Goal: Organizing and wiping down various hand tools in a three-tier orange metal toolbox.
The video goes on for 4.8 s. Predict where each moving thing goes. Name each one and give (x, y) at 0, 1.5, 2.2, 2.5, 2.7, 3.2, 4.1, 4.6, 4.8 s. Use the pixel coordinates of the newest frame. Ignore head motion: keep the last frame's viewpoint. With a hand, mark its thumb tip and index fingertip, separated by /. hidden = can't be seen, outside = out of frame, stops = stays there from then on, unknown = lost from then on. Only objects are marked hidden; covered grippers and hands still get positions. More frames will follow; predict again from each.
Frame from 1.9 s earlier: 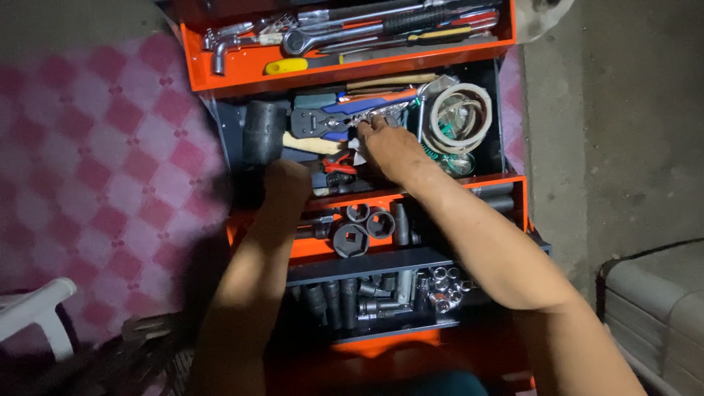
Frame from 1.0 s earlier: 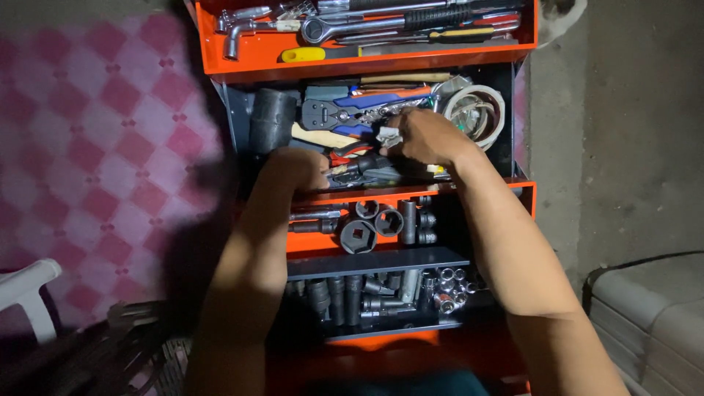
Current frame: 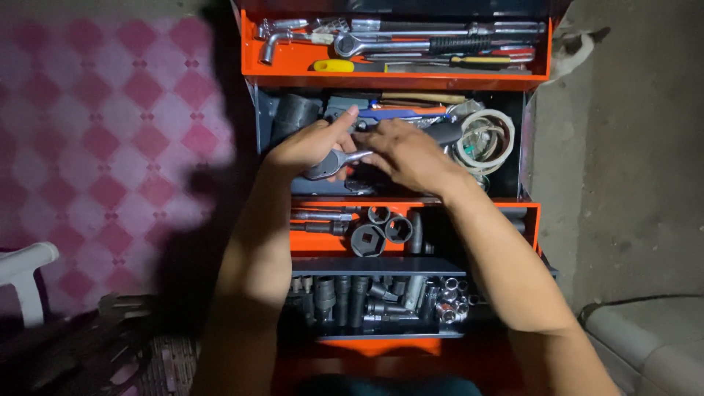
large chrome ratchet wrench with black grip: (372, 154) (382, 133) (378, 101) (376, 73) (378, 68) (366, 97) (393, 108) (400, 133) (400, 145)
small crumpled white rag: hidden (372, 118) (444, 105) (486, 77) (490, 74) (457, 108) hidden hidden hidden
left hand: (352, 109)/(350, 166) (340, 72)/(363, 79) (258, 54)/(281, 47) (258, 49)/(273, 42) (279, 51)/(287, 44) (274, 48)/(276, 39) (350, 94)/(316, 51) (352, 134)/(340, 116) (349, 134)/(336, 119)
right hand: (368, 163)/(355, 135) (390, 143)/(371, 89) (411, 133)/(431, 96) (459, 86)/(474, 59) (465, 80)/(476, 59) (431, 117)/(431, 96) (428, 141)/(434, 99) (439, 153)/(438, 114) (419, 168)/(424, 132)

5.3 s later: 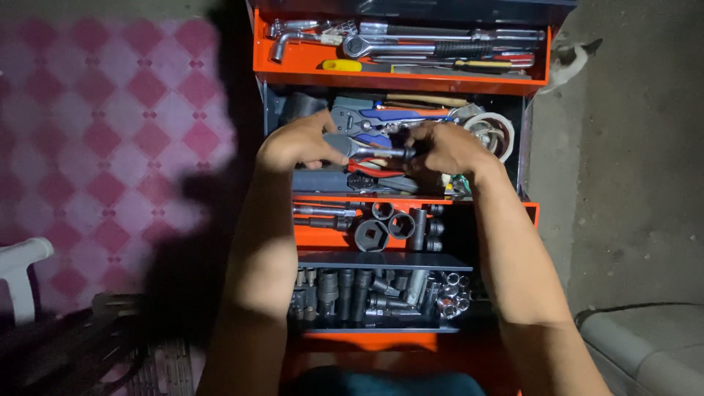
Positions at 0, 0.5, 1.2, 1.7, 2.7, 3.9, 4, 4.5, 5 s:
large chrome ratchet wrench with black grip: (396, 153) (379, 180) (362, 189) (366, 189) (383, 177) stops
small wooden-handled hammer: (416, 98) (416, 98) (416, 98) (416, 98) (416, 98) (404, 89) stops
left hand: (344, 161)/(332, 130) (326, 197)/(313, 175) (312, 179)/(306, 171) (313, 167)/(306, 156) (332, 144)/(334, 136) (376, 109)/(375, 94) (378, 108)/(377, 93) (387, 129)/(376, 91) (375, 126)/(377, 91)
right hand: (411, 165)/(410, 140) (399, 186)/(391, 173) (393, 186)/(389, 171) (395, 187)/(387, 179) (405, 162)/(397, 163) (431, 114)/(427, 100) (434, 116)/(430, 101) (425, 122)/(424, 105) (413, 126)/(420, 99)

